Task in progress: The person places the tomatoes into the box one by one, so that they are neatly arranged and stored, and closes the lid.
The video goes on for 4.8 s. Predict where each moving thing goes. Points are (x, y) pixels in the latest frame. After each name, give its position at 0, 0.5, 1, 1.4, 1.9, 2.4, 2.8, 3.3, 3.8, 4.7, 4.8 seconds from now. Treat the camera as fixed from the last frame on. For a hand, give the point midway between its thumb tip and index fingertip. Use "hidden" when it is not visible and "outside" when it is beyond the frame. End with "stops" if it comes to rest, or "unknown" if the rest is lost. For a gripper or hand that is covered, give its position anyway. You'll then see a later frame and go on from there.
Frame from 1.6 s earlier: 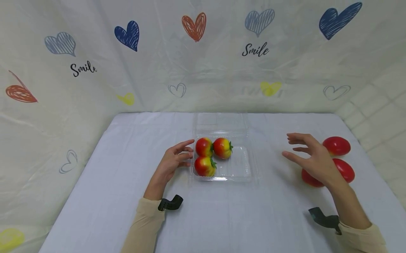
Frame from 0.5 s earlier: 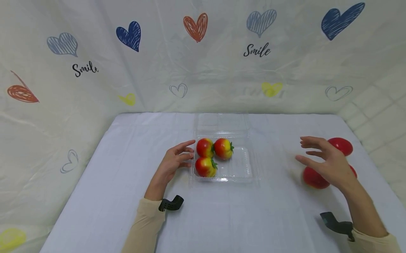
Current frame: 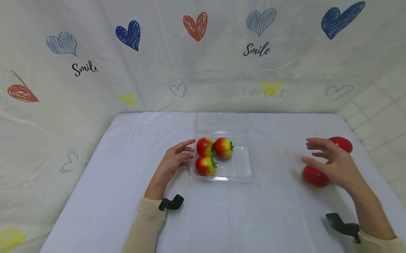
red and yellow tomato: (316, 176) (316, 176) (316, 176) (316, 176) (316, 176) (316, 175) (314, 175) (311, 166) (306, 162) (296, 155) (295, 155)
right hand: (313, 150) (316, 152) (318, 159) (315, 164) (312, 172) (311, 177) (311, 177) (312, 167) (306, 163) (293, 155) (292, 155)

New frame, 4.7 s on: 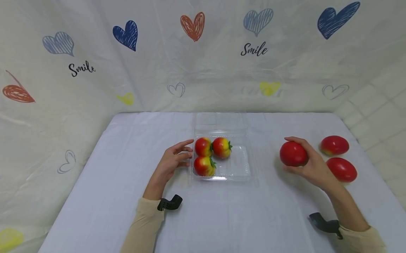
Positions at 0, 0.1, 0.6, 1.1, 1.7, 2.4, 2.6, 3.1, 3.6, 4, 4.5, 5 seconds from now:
red and yellow tomato: (294, 154) (292, 154) (288, 152) (281, 152) (276, 152) (269, 148) (267, 147) (262, 145) (257, 145) (252, 144) (247, 145) (237, 148)
right hand: (291, 154) (290, 154) (288, 150) (281, 151) (275, 152) (271, 146) (269, 145) (265, 143) (260, 144) (258, 142) (253, 144) (243, 148)

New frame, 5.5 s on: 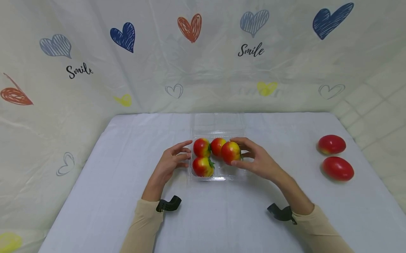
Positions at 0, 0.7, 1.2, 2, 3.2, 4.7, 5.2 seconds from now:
red and yellow tomato: (231, 153) (225, 159) (223, 161) (221, 164) stops
right hand: (236, 153) (230, 159) (227, 163) (225, 164) (227, 165) (242, 151) (253, 146)

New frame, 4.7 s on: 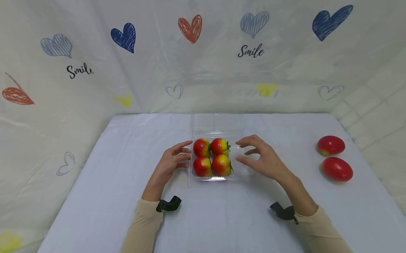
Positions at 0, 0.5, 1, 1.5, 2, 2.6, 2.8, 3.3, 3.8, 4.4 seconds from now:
right hand: (242, 152) (253, 146) (262, 142) (273, 139) (283, 137) (298, 138) (304, 138) (315, 142) (325, 143) (334, 147)

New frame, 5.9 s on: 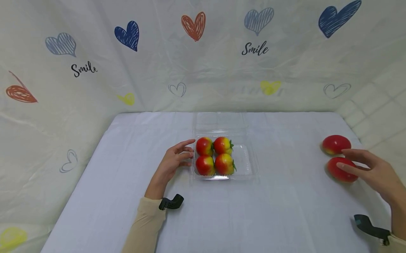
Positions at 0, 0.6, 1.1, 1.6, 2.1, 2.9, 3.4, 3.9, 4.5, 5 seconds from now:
red and yellow tomato: (343, 170) (343, 169) (341, 167) (342, 164) (338, 162) (330, 156) (324, 150) (317, 149) (308, 147) (303, 146)
right hand: (350, 157) (348, 163) (345, 164) (347, 161) (341, 159) (332, 154) (327, 150) (321, 150) (309, 148) (304, 146)

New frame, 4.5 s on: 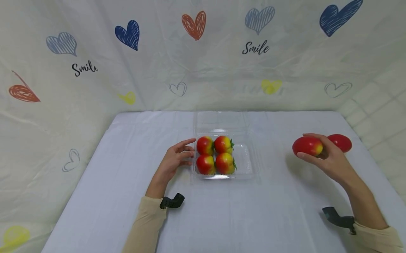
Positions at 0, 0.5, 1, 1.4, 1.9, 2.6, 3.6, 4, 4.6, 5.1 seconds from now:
red and yellow tomato: (308, 147) (302, 145) (294, 145) (287, 145) (281, 144) (272, 143) (262, 140) (259, 139) (255, 137) (251, 136)
right hand: (309, 147) (304, 145) (295, 144) (288, 145) (284, 143) (275, 142) (266, 138) (263, 137) (260, 135) (256, 135)

